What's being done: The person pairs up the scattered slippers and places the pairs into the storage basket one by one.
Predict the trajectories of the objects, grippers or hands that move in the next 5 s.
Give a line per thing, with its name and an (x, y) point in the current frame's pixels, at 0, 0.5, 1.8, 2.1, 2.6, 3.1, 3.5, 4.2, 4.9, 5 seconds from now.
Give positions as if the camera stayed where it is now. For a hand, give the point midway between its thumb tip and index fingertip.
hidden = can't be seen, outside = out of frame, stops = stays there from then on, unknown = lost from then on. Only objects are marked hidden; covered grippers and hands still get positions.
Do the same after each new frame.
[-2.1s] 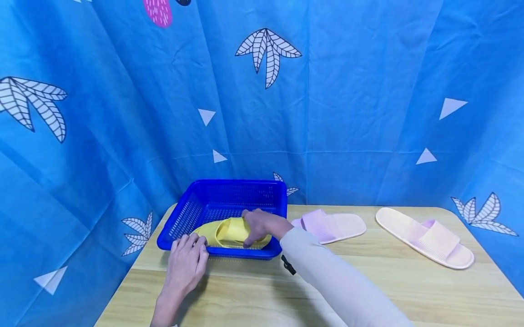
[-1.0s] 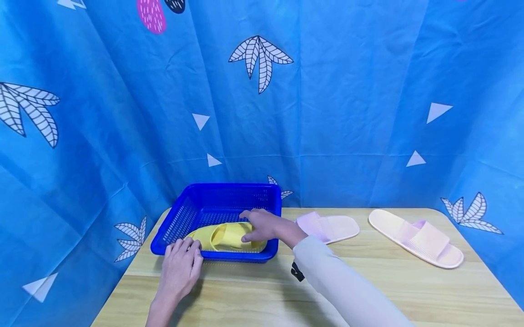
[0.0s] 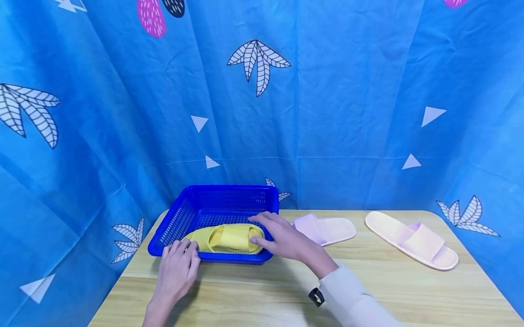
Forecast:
left hand: (191, 252) (192, 252) (214, 238) (225, 233) (237, 224) unknown
right hand: (246, 230) (259, 234) (299, 232) (309, 230) (326, 227) (343, 224) (354, 221) (378, 215) (397, 213) (403, 211)

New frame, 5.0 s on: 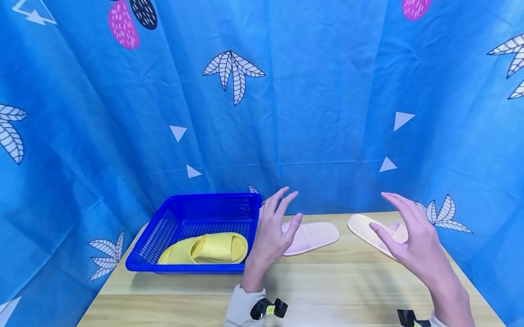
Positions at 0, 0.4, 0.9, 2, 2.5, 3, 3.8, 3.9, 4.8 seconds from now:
left hand: (297, 205) (302, 204) (307, 209) (306, 218) (305, 221) (305, 224) (304, 228) (304, 229) (299, 234)
right hand: (376, 214) (393, 211) (400, 213) (402, 221) (398, 225) (394, 231) unknown

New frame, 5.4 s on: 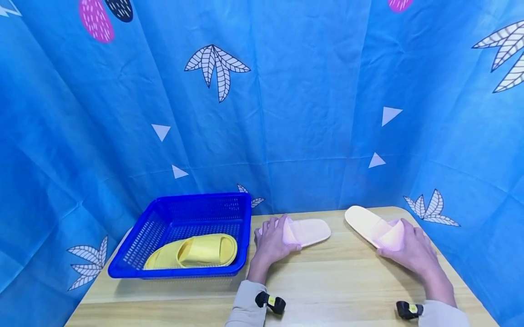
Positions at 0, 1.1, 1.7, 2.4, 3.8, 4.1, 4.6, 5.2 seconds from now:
pale pink slipper: (296, 233) (300, 223) (293, 217) (287, 213) (282, 213) (284, 213) (285, 216) (288, 217)
pale pink slipper: (389, 234) (399, 218) (403, 217) (400, 215) (389, 218) (385, 219) (379, 222) (374, 223)
left hand: (291, 230) (294, 222) (286, 215) (279, 214) (275, 213) (276, 214) (278, 215) (281, 217)
right hand: (389, 235) (402, 219) (407, 217) (406, 219) (394, 218) (390, 220) (382, 223) (376, 224)

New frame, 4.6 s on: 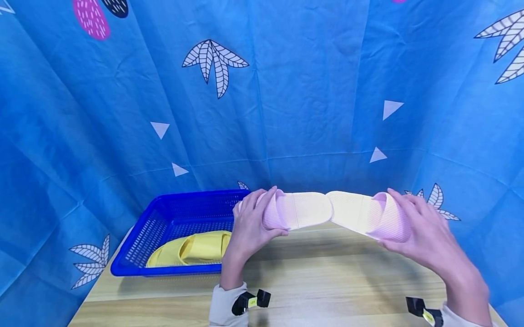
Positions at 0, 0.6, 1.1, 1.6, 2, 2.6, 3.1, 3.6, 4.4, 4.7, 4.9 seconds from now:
pale pink slipper: (287, 212) (289, 213) (291, 214) (293, 216) (297, 218) (300, 218) (303, 220) (306, 221) (311, 224) stops
pale pink slipper: (380, 217) (375, 218) (372, 219) (369, 219) (368, 220) (366, 222) (363, 222) (362, 224) (355, 226) stops
left hand: (279, 211) (282, 213) (284, 214) (286, 215) (290, 217) (294, 218) (297, 219) (301, 221) (306, 222) (307, 223) unknown
right hand: (383, 218) (378, 219) (375, 220) (371, 220) (369, 220) (365, 222) (361, 223) (359, 223) (351, 225) stops

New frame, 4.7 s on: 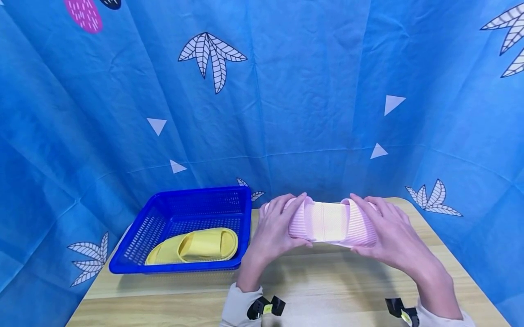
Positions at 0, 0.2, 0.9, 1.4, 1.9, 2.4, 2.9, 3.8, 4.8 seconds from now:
pale pink slipper: (354, 224) (353, 225) (348, 227) (344, 228) (341, 229) (339, 229) (338, 229) stops
right hand: (349, 224) (349, 224) (342, 226) (340, 228) (335, 229) (334, 229) (332, 230) stops

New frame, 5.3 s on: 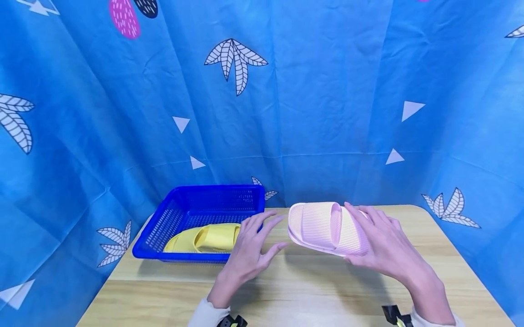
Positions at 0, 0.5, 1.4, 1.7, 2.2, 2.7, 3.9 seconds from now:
left hand: (282, 231) (262, 233) (232, 237) (223, 239) (209, 241) (196, 247) (189, 257)
right hand: (342, 232) (342, 233) (342, 232) (340, 233) (340, 233) (339, 233) (332, 238)

